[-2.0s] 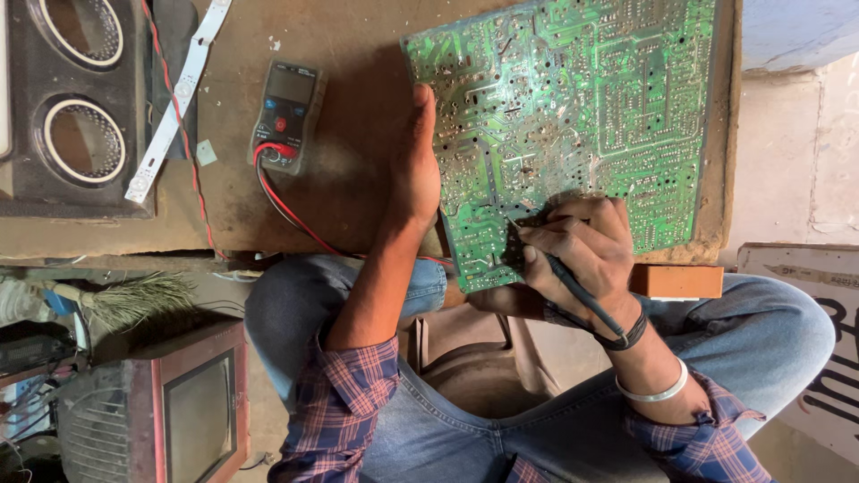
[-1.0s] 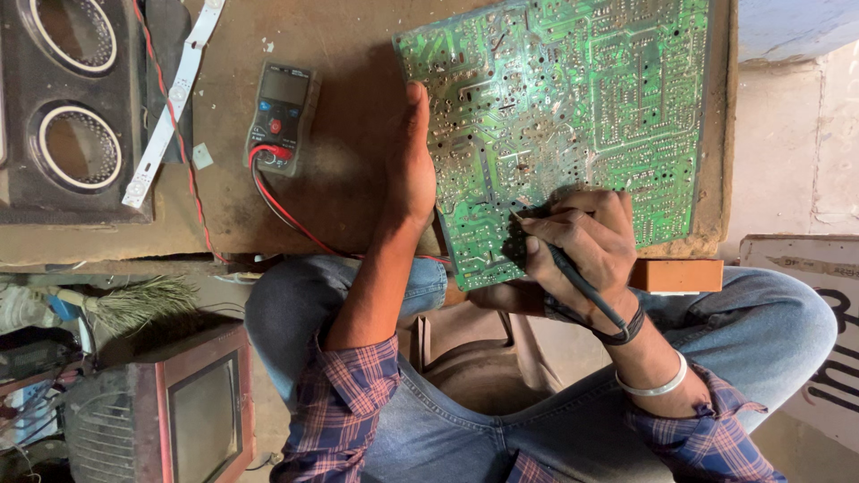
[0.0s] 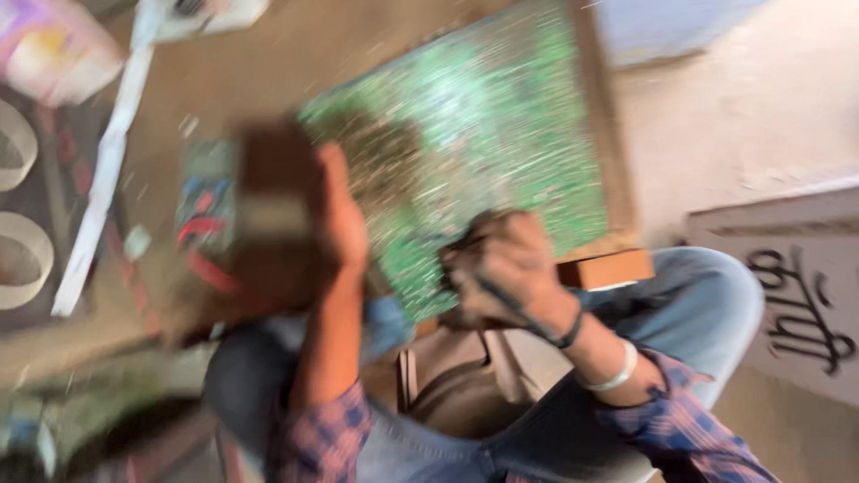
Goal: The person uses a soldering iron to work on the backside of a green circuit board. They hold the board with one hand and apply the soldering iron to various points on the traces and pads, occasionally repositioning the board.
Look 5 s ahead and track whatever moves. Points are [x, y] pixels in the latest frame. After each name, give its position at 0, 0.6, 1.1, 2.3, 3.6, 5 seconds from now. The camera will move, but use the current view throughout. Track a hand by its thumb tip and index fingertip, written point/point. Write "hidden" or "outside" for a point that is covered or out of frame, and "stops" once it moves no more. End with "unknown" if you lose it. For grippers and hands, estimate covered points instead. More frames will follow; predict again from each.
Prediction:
green circuit board: [463, 161] [456, 153] [450, 167] [418, 168] [422, 175] [463, 171]
black corded soldering iron / probe: [499, 295] [531, 274] [519, 278] [524, 286] [533, 265] [524, 237]
left hand: [331, 174]/[335, 151] [321, 139]/[346, 116] [336, 161]/[370, 126] [306, 154]/[318, 136] [306, 159]/[329, 132] [443, 212]/[336, 175]
right hand: [455, 273]/[454, 254] [496, 276]/[494, 258] [491, 272]/[483, 258] [490, 272]/[494, 256] [503, 262]/[499, 240] [492, 216]/[505, 194]

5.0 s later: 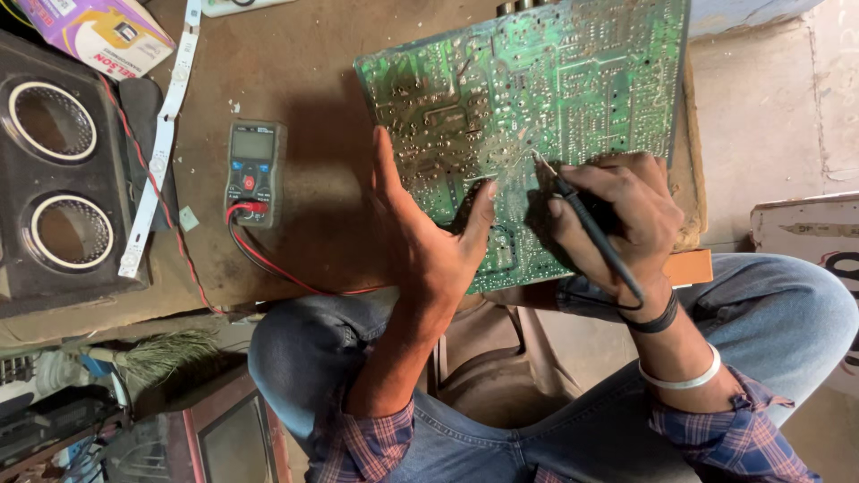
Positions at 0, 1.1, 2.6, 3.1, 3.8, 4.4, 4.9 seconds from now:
green circuit board: [526, 141] [548, 135] [546, 135] stops
black corded soldering iron / probe: [589, 225] [583, 245] [587, 250] [586, 255] [589, 252] stops
right hand: [553, 197]/[573, 172] [538, 216]/[544, 201] [545, 215]/[551, 204] stops

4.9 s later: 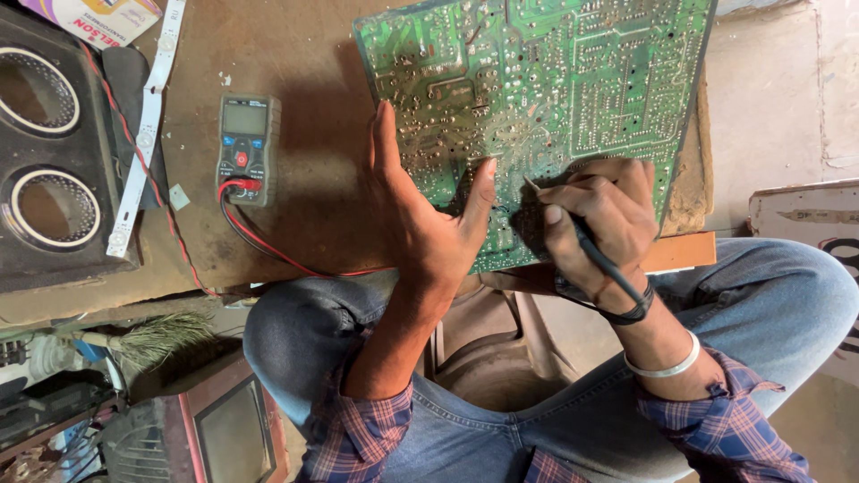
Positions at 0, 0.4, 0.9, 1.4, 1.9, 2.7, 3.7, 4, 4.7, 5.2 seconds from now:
black corded soldering iron / probe: [585, 244] [583, 242] [647, 226] [614, 236] [646, 205] [640, 202] [620, 203] [588, 217] [572, 227] [580, 226]
left hand: [489, 165]/[381, 112] [491, 167]/[382, 111] [489, 166]/[375, 112] [508, 180]/[375, 118] [510, 185]/[373, 128] [509, 182]/[372, 128] [509, 183]/[398, 121] [513, 189]/[418, 120] [515, 180]/[420, 111] [512, 176]/[421, 109]
right hand: [542, 203]/[547, 196] [545, 201]/[546, 193] [601, 183]/[596, 182] [573, 193]/[578, 186] [614, 150]/[619, 146] [604, 152]/[611, 144] [590, 158]/[602, 146] [554, 180]/[568, 164] [542, 200]/[543, 188] [540, 198]/[541, 185]

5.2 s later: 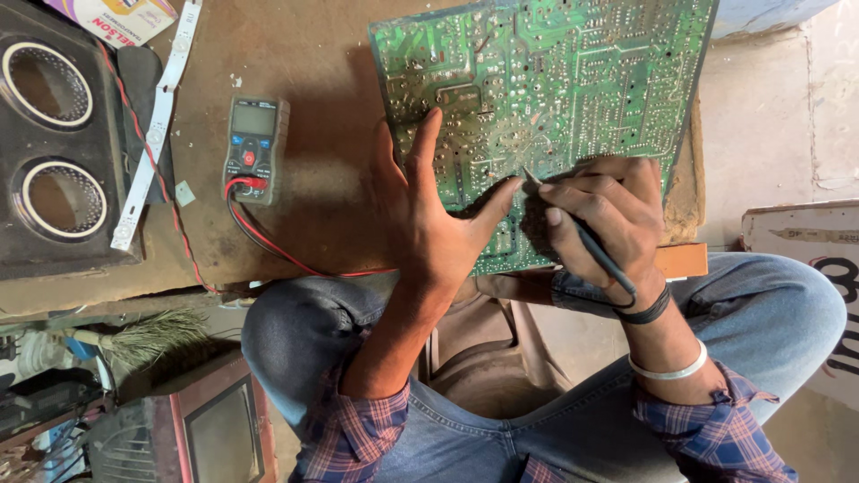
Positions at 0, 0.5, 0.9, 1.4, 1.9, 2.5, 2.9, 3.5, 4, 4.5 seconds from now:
green circuit board: [541, 125] [540, 124] [543, 122] [543, 122] [541, 126] [530, 120] [523, 126] [524, 134] [525, 133] [527, 126]
black corded soldering iron / probe: [581, 233] [582, 230] [585, 232] [600, 237] [617, 236] [652, 237] [650, 235] [634, 236] [634, 234] [620, 234]
left hand: [516, 183]/[431, 115] [473, 166]/[425, 113] [496, 168]/[428, 116] [507, 174]/[433, 117] [519, 184]/[428, 113] [528, 190]/[472, 135] [549, 205]/[513, 130] [522, 197]/[507, 124] [538, 195]/[507, 123] [543, 196]/[515, 125]
right hand: [543, 205]/[545, 192] [550, 200]/[549, 189] [553, 202]/[552, 190] [569, 200]/[570, 190] [588, 191]/[583, 180] [619, 195]/[608, 187] [623, 195]/[610, 185] [593, 212]/[580, 198] [591, 207]/[578, 191] [588, 206]/[578, 199]

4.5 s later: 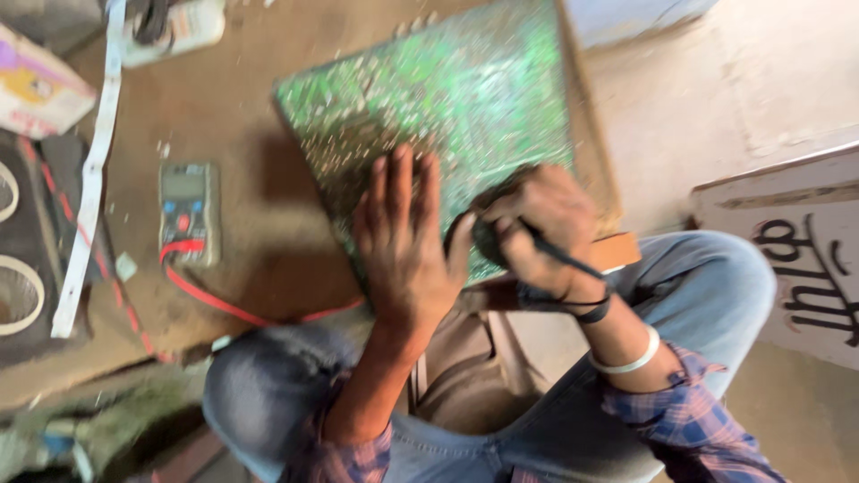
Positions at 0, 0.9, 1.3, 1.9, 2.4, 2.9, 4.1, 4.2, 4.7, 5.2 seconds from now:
green circuit board: [440, 154] [506, 268] [511, 282] [481, 220] [469, 194] [442, 191] [483, 220] [469, 221] [502, 160] [510, 99]
black corded soldering iron / probe: [540, 243] [575, 317] [545, 323] [528, 304] [525, 303] [503, 278] [687, 225] [695, 224] [710, 218] [695, 273]
left hand: [469, 217]/[427, 156] [524, 303]/[491, 245] [521, 301]/[490, 245] [464, 169]/[436, 166] [437, 118]/[409, 103] [443, 119]/[369, 63] [405, 122]/[374, 146] [423, 137]/[390, 161] [417, 136]/[379, 185] [403, 132]/[365, 176]
right hand: [506, 220]/[497, 215] [540, 302]/[541, 248] [532, 309]/[527, 261] [517, 286]/[517, 233] [513, 288]/[515, 231] [489, 271]/[515, 188] [647, 182]/[635, 195] [638, 190]/[631, 207] [623, 158]/[625, 177] [618, 205]/[610, 213]

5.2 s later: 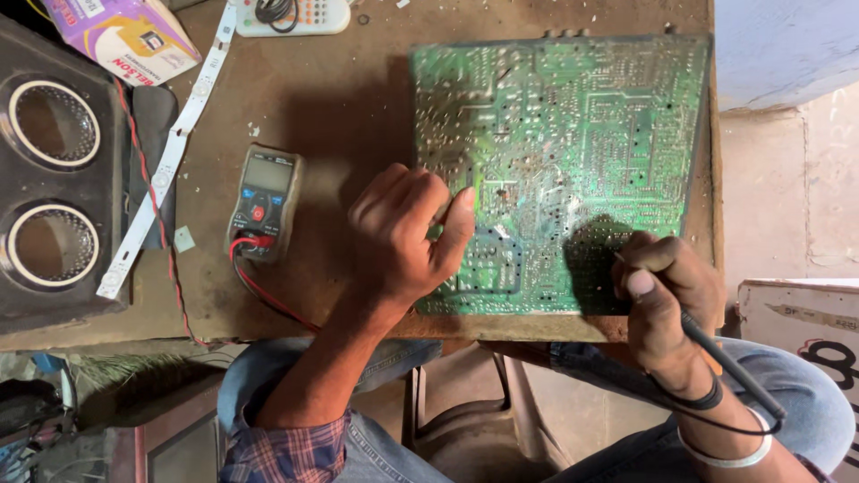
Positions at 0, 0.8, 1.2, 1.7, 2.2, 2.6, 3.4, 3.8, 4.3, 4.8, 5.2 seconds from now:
green circuit board: [553, 177] [522, 194] [519, 191] [536, 213] [529, 204] stops
black corded soldering iron / probe: [701, 338] [642, 321] [654, 315] [636, 314] [633, 297] [696, 277] [626, 266] [611, 268] [596, 263] [591, 263] [591, 256]
left hand: [466, 192]/[431, 221] [423, 166]/[409, 190] [425, 159]/[420, 182] [447, 171]/[425, 202] [438, 166]/[428, 194] [436, 167]/[427, 192] [435, 167]/[429, 187] [434, 167]/[427, 192] [433, 169]/[430, 189] stops
right hand: [636, 271]/[630, 278] [576, 269]/[587, 275] [583, 263]/[593, 273] [560, 265]/[574, 261] [570, 255]/[581, 246] [666, 222]/[624, 201] [578, 240]/[581, 216] [568, 239]/[590, 228] [552, 248]/[575, 234] [557, 249]/[566, 230] [558, 247]/[569, 226]

